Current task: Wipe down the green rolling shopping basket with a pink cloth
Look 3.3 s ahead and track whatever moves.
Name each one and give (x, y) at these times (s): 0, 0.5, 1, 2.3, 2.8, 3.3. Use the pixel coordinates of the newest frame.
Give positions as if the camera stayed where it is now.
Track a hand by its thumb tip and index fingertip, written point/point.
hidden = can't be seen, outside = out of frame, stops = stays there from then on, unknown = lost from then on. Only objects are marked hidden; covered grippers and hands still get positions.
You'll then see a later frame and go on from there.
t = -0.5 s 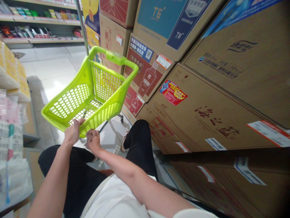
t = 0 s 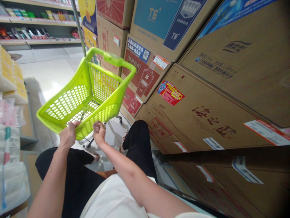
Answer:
pink cloth: (97, 127) (99, 123) (105, 117) (112, 118) (113, 117) (118, 113)
left hand: (72, 121)/(80, 124) (69, 124)/(78, 127) (67, 125)/(74, 129) (64, 125)/(71, 127) (66, 122)/(72, 127) (67, 123)/(72, 127)
right hand: (96, 130)/(96, 126) (100, 125)/(100, 120) (105, 121)/(105, 116) (113, 117)/(113, 114) (113, 115)/(113, 113) (119, 115)/(119, 110)

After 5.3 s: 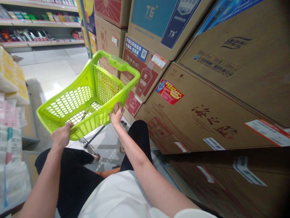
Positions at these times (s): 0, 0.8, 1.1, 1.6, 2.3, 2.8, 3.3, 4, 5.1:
green rolling shopping basket: (88, 96) (89, 97) (89, 97) (86, 97) (84, 96) (84, 94) (81, 91) (61, 88) (56, 82)
pink cloth: (115, 109) (95, 111) (96, 113) (104, 108) (98, 120) (105, 105) (109, 114) (99, 115) hidden
left hand: (69, 125)/(72, 128) (82, 123)/(80, 127) (86, 123)/(84, 127) (98, 128)/(94, 130) (97, 132)/(92, 135) (86, 136)/(82, 136) (101, 127)/(95, 129) (91, 121)/(84, 124) (81, 109)/(77, 112)
right hand: (114, 112)/(117, 103) (97, 118)/(89, 111) (103, 116)/(91, 114) (107, 112)/(99, 108) (100, 125)/(91, 124) (108, 109)/(100, 107) (114, 118)/(105, 117) (99, 121)/(97, 111) unknown

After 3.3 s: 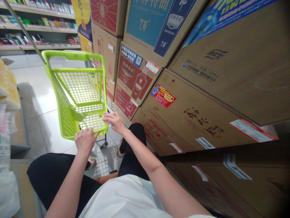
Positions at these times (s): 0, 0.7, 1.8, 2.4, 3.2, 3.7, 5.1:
green rolling shopping basket: (78, 94) (58, 92) (52, 85) (52, 86) (50, 85) (44, 83) (45, 83)
pink cloth: (106, 117) (96, 118) hidden (86, 115) (88, 117) (86, 119) (89, 118)
left hand: (98, 131)/(92, 133) (88, 125)/(81, 128) (78, 113)/(73, 116) (78, 114)/(72, 116) (78, 115)/(75, 120) (76, 116)/(74, 121) (77, 117)/(76, 123)
right hand: (111, 122)/(102, 121) (96, 125)/(93, 114) unknown

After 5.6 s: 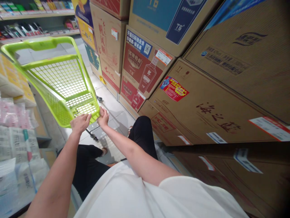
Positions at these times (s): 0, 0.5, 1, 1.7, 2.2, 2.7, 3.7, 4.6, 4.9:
green rolling shopping basket: (59, 82) (63, 81) (66, 78) (61, 80) (59, 83) (59, 82) (61, 84) (65, 85) (66, 86)
pink cloth: (101, 112) (103, 116) (108, 107) (101, 109) (101, 111) (104, 107) (99, 108) (108, 106) (112, 102)
left hand: (90, 115)/(89, 119) (93, 114)/(91, 119) (94, 113)/(91, 113) (91, 111)/(91, 116) (83, 115)/(84, 122) (88, 113)/(89, 118) (91, 113)/(92, 118) (101, 112)/(102, 116) (97, 115)/(94, 120)
right hand: (100, 117)/(100, 110) (102, 118)/(102, 113) (107, 111)/(109, 103) (102, 112)/(101, 106) (101, 113)/(101, 107) (106, 108)/(103, 105) (102, 112)/(94, 109) (109, 107)/(104, 105) (115, 105)/(108, 103)

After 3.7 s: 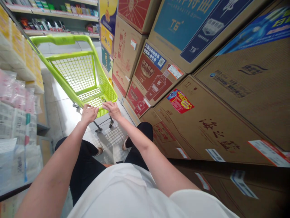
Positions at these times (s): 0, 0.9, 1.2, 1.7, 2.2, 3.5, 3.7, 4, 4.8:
green rolling shopping basket: (78, 76) (82, 78) (82, 79) (82, 80) (84, 80) (85, 79) stops
pink cloth: (106, 105) (115, 105) (120, 102) (111, 109) (110, 111) (121, 105) (116, 109) (113, 111) (112, 118)
left hand: (98, 109)/(97, 114) (107, 109)/(108, 114) (103, 112)/(99, 115) (98, 107)/(101, 107) (97, 105)/(99, 99) (100, 105)/(102, 99) (101, 105)/(103, 99) stops
right hand: (108, 109)/(101, 105) (116, 106)/(112, 103) (122, 105)/(115, 102) (115, 112)/(108, 108) (115, 114)/(107, 110) (123, 109)/(118, 103) (116, 114)/(112, 107) (113, 115)/(108, 110) (112, 120)/(114, 114)

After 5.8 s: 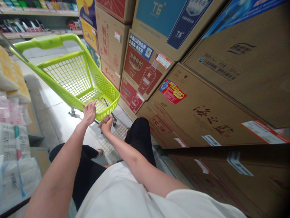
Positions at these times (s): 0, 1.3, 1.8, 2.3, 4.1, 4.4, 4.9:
green rolling shopping basket: (71, 78) (70, 72) (70, 70) (70, 70) (60, 81) (54, 85) (55, 84)
pink cloth: hidden hidden (106, 108) (110, 106) (111, 89) (108, 94) (106, 97)
left hand: (93, 105)/(96, 100) (95, 102)/(92, 96) (94, 101)/(91, 96) (94, 100)/(92, 96) (82, 97)/(78, 97) (83, 98)/(79, 100) (86, 97)/(82, 100)

